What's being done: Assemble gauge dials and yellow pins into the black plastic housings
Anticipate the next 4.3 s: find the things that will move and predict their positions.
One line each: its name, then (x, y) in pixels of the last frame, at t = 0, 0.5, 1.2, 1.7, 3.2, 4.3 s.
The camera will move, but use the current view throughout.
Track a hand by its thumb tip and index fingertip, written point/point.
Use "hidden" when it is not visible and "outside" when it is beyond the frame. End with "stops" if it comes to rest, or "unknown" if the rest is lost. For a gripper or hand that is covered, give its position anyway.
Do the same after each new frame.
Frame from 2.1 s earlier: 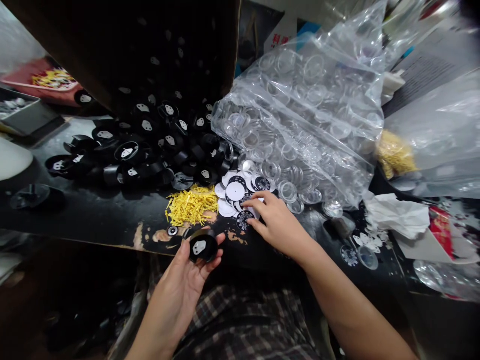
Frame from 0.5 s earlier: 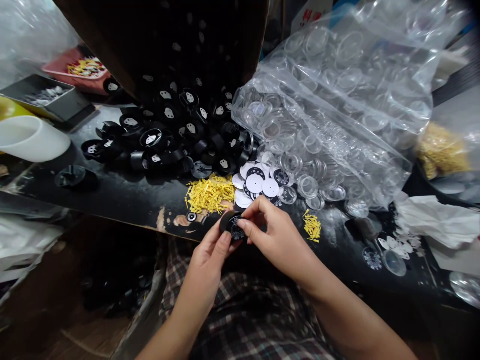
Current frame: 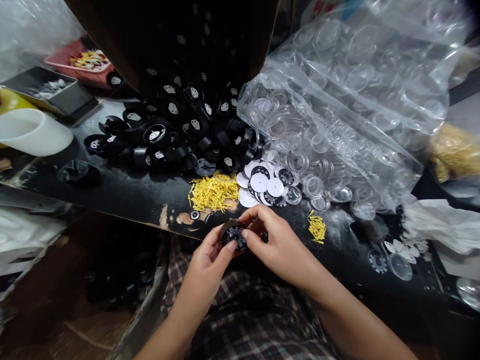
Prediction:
black round plastic housing: (233, 236) (198, 228) (202, 226) (216, 222) (230, 224) (252, 222)
black printed gauge dial: (234, 239) (198, 229) (202, 227) (215, 222) (232, 224) (252, 223)
yellow pointer pin: hidden hidden hidden hidden (233, 228) (252, 223)
left hand: (235, 239)/(235, 223) (202, 228)/(202, 213) (204, 225)/(209, 213) (215, 224)/(225, 213) (232, 234)/(229, 216) (244, 221)/(251, 214)
right hand: (244, 233)/(241, 223) (232, 205)/(234, 208) (233, 214)/(234, 216) (239, 223)/(242, 226) (244, 231)/(238, 230) (304, 201)/(298, 192)

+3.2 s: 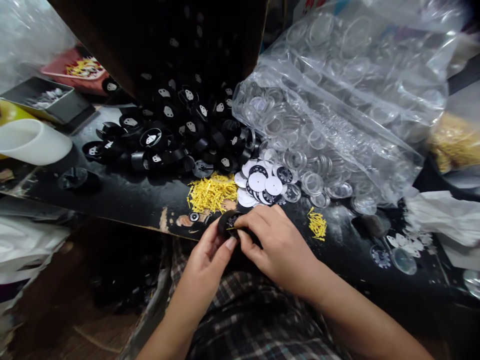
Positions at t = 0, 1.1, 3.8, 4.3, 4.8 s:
black round plastic housing: (230, 225) (252, 222) hidden hidden hidden
black printed gauge dial: (232, 225) (252, 223) hidden hidden hidden
yellow pointer pin: (233, 229) (251, 222) hidden hidden hidden
left hand: (232, 235)/(229, 216) (244, 222)/(251, 214) (140, 136)/(130, 132) (153, 135)/(142, 130) (141, 182)/(131, 172)
right hand: (243, 231)/(238, 230) (303, 199)/(297, 190) unknown

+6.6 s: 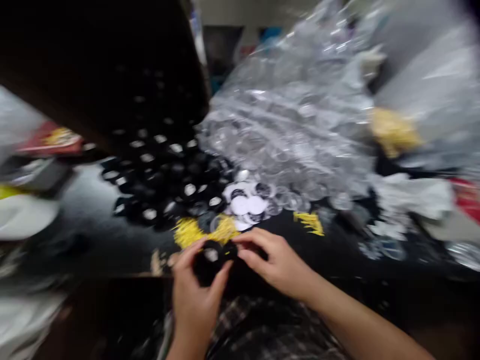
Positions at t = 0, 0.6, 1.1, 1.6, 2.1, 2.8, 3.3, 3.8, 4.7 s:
black round plastic housing: hidden (194, 257) (179, 248) (154, 254) (182, 244) (194, 233) (211, 240) (218, 254) (230, 257)
black printed gauge dial: hidden hidden hidden hidden hidden hidden (247, 216) (239, 232) (232, 257)
black round plastic housing: (206, 221) (206, 221) (206, 221) (192, 208) (195, 172) stops
clear round plastic cover: (223, 226) (223, 226) (210, 217) hidden hidden hidden hidden hidden hidden
right hand: (234, 255)/(227, 246) (218, 260)/(208, 261) (206, 229)/(200, 225) (187, 216)/(185, 198) (228, 217)/(225, 211) (258, 182)/(256, 170) (250, 214)/(246, 207) (243, 231)/(240, 225) (238, 252)/(239, 244)

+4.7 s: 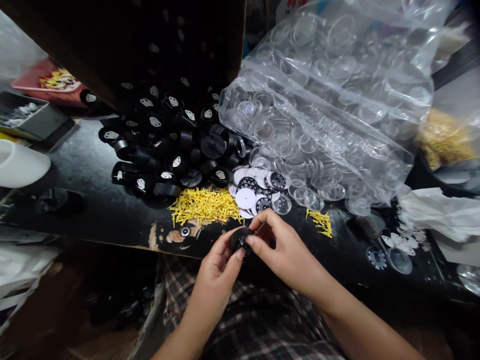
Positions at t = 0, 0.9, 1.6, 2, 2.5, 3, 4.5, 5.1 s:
black round plastic housing: (241, 242) (185, 234) (193, 243) (208, 232) (231, 225) (230, 236) (246, 227) (250, 242)
black printed gauge dial: (243, 243) (185, 235) (193, 245) (208, 233) (232, 228) hidden (246, 228) hidden
yellow pointer pin: hidden hidden hidden (233, 230) (233, 233) (234, 243) (244, 227) (214, 265)
clear round plastic cover: (281, 203) (281, 203) (281, 203) (281, 203) (281, 203) (281, 203) (303, 193) (253, 246)
left hand: (243, 247)/(242, 229) (186, 235)/(187, 220) (193, 241)/(194, 224) (208, 231)/(210, 215) (232, 234)/(230, 220) (235, 241)/(231, 228) (235, 226)/(242, 217) (257, 246)/(256, 223)
right hand: (249, 239)/(251, 231) (220, 218)/(224, 219) (223, 224)/(228, 225) (237, 231)/(243, 235) (242, 233)/(245, 241) (243, 242)/(250, 255) (299, 194)/(295, 184) (253, 212)/(257, 232)

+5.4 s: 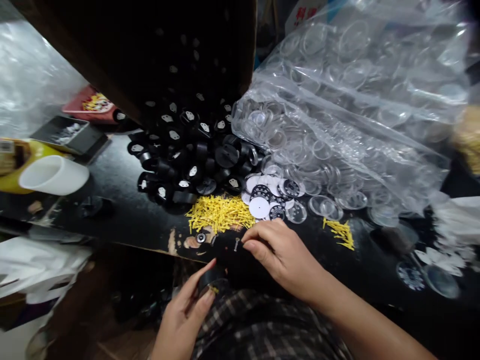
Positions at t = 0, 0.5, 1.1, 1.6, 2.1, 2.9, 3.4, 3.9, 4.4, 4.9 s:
black round plastic housing: (214, 280) (226, 271) hidden hidden hidden hidden hidden hidden hidden hidden
black round plastic housing: (184, 198) (184, 198) (184, 197) (182, 209) (227, 224) (252, 233) (247, 257) (220, 249) (217, 239) (226, 241)
black printed gauge dial: (259, 208) (259, 208) (259, 208) (260, 204) (251, 224) (255, 234) (250, 261) (221, 251) (218, 240) (226, 242)
left hand: (222, 277)/(222, 255) (221, 282)/(225, 256) (198, 204)/(178, 187) (190, 215)/(174, 199) (214, 220)/(224, 206) (246, 236)/(247, 218) (246, 257)/(248, 240) (219, 249)/(221, 232) (221, 239)/(222, 224) (233, 242)/(232, 230)
right hand: (237, 245)/(240, 250) (222, 281)/(223, 267) (230, 268)/(224, 262) (262, 209)/(261, 193) (259, 237)/(252, 230) (263, 229)/(262, 226) (267, 251)/(257, 244) (247, 237)/(251, 240) (276, 244)/(278, 247) (269, 232)/(264, 232)

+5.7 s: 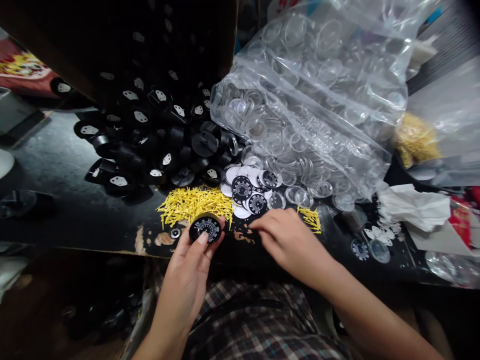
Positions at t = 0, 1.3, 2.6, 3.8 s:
black round plastic housing: (205, 230) (226, 229) (229, 227) (246, 241)
black printed gauge dial: (205, 231) (226, 232) (229, 226) hidden
clear round plastic cover: hidden (277, 202) (277, 202) (250, 244)
left hand: (205, 232)/(208, 220) (228, 237)/(225, 223) (225, 236)/(225, 223) (253, 246)/(251, 223)
right hand: (265, 228)/(257, 226) (236, 236)/(237, 242) (237, 229)/(239, 234) (247, 215)/(253, 235)

